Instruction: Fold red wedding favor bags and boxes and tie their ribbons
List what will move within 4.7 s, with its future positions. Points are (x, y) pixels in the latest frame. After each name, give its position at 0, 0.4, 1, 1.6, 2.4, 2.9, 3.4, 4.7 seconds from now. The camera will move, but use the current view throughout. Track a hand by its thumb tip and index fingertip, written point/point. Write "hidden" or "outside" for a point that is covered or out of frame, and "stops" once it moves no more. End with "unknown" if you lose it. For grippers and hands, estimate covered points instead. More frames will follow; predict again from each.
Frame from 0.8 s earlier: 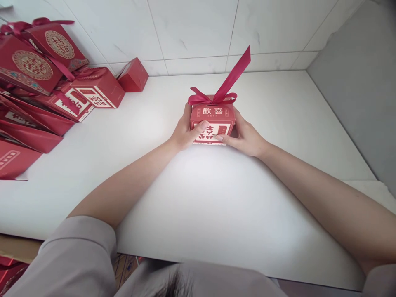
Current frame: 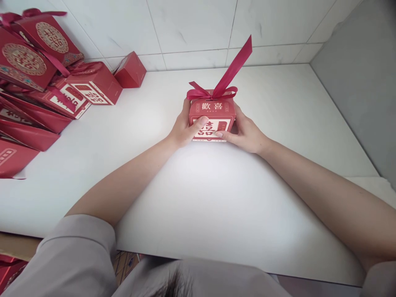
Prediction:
left hand: (205, 120)/(205, 99) (204, 120)/(205, 101) (205, 119)/(206, 100) (208, 137)/(201, 94) (197, 142)/(203, 93) (199, 123)/(208, 103) (199, 121)/(206, 104) (198, 116)/(207, 105)
right hand: (215, 140)/(217, 98) (215, 140)/(217, 99) (218, 140)/(216, 100) (217, 147)/(216, 101) (212, 149)/(225, 91) (213, 146)/(222, 94) (214, 143)/(221, 93) (215, 144)/(222, 90)

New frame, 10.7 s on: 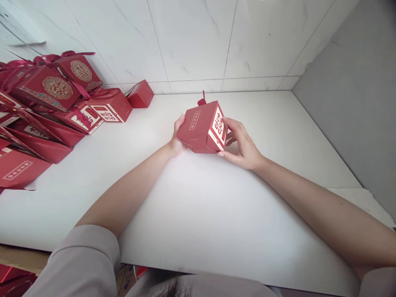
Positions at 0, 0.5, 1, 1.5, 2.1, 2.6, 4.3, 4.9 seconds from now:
red favor box with ribbon bow: (202, 128) (201, 128) (201, 127) (202, 126) (202, 126) (203, 126) (208, 131) (211, 121)
right hand: (217, 158)/(222, 118) (215, 157)/(221, 119) (215, 154)/(221, 116) (215, 153)/(221, 115) (215, 153)/(220, 115) (214, 153)/(221, 114) (221, 158)/(230, 111) (215, 153)/(237, 105)

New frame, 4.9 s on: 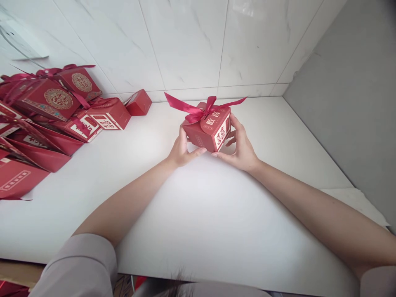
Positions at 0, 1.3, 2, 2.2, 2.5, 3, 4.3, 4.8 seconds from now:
red favor box with ribbon bow: (207, 128) (205, 131) (206, 130) (206, 131) (206, 130) (207, 129) (208, 149) (208, 141)
left hand: (205, 152)/(194, 121) (196, 135)/(193, 118) (198, 135)/(199, 124) (199, 135)/(199, 126) (199, 136)/(200, 127) (201, 136)/(201, 128) unknown
right hand: (212, 158)/(230, 112) (219, 143)/(223, 121) (220, 141)/(224, 119) (221, 141)/(224, 118) (222, 140)/(223, 116) (222, 140)/(223, 116) (216, 181)/(223, 117) (214, 169)/(216, 128)

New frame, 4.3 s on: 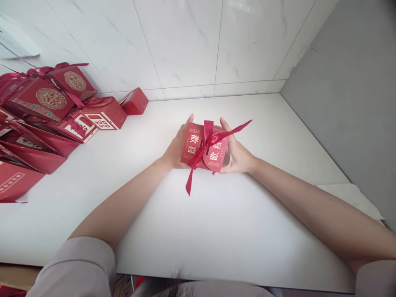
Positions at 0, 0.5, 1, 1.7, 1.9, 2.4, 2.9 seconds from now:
red favor box with ribbon bow: (205, 148) (205, 140) stops
right hand: (213, 180)/(220, 116) (212, 168)/(213, 127) (213, 167)/(212, 127) (213, 158)/(212, 124) stops

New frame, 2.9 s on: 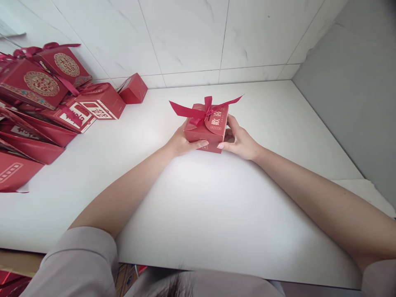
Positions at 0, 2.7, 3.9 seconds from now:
red favor box with ribbon bow: (206, 128) (211, 128) (196, 139)
left hand: (207, 146)/(207, 123) (197, 144)/(194, 104) (186, 119)/(183, 114)
right hand: (215, 148)/(215, 113) (222, 157)/(223, 103) (213, 146)/(216, 109)

